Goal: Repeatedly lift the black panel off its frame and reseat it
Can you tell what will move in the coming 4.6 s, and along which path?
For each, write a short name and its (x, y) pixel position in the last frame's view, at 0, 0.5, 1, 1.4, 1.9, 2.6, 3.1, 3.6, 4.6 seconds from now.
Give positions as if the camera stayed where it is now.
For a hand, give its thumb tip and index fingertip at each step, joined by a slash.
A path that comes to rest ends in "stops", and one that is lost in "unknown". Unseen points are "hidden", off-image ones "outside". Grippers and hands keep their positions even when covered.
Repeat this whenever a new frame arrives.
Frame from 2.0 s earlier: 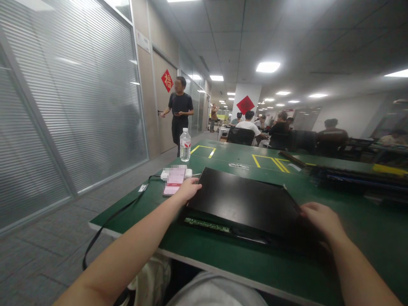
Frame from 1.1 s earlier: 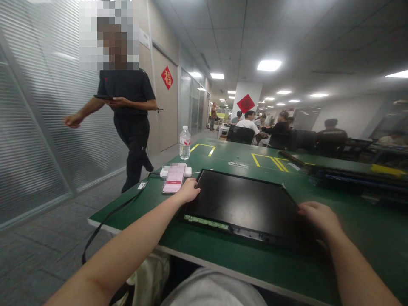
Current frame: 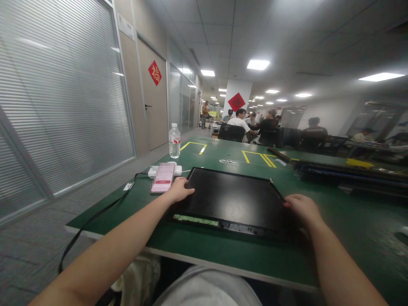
left hand: (193, 190)/(190, 186) (193, 191)/(190, 186) (193, 191)/(191, 187) (194, 191)/(191, 189) (197, 205)/(199, 186) (191, 217)/(205, 195) (195, 200)/(201, 191) (184, 190)/(190, 188) (189, 187)/(193, 178)

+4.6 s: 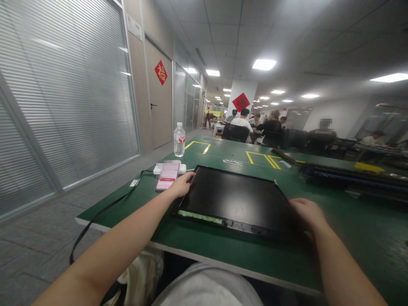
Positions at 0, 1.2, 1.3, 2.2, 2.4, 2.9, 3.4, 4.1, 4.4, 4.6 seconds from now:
black rectangular panel: (237, 196) (239, 191) (239, 190) (239, 190) (239, 189) (242, 183) (249, 179) (289, 184) (302, 185) (313, 187)
left hand: (193, 185)/(197, 176) (200, 177)/(199, 172) (201, 177)/(201, 173) (203, 181)/(204, 171) (204, 180)/(204, 170) (204, 177)/(206, 162) (196, 171)/(200, 158) (204, 191)/(204, 182) (203, 195)/(205, 186) (203, 195)/(204, 186)

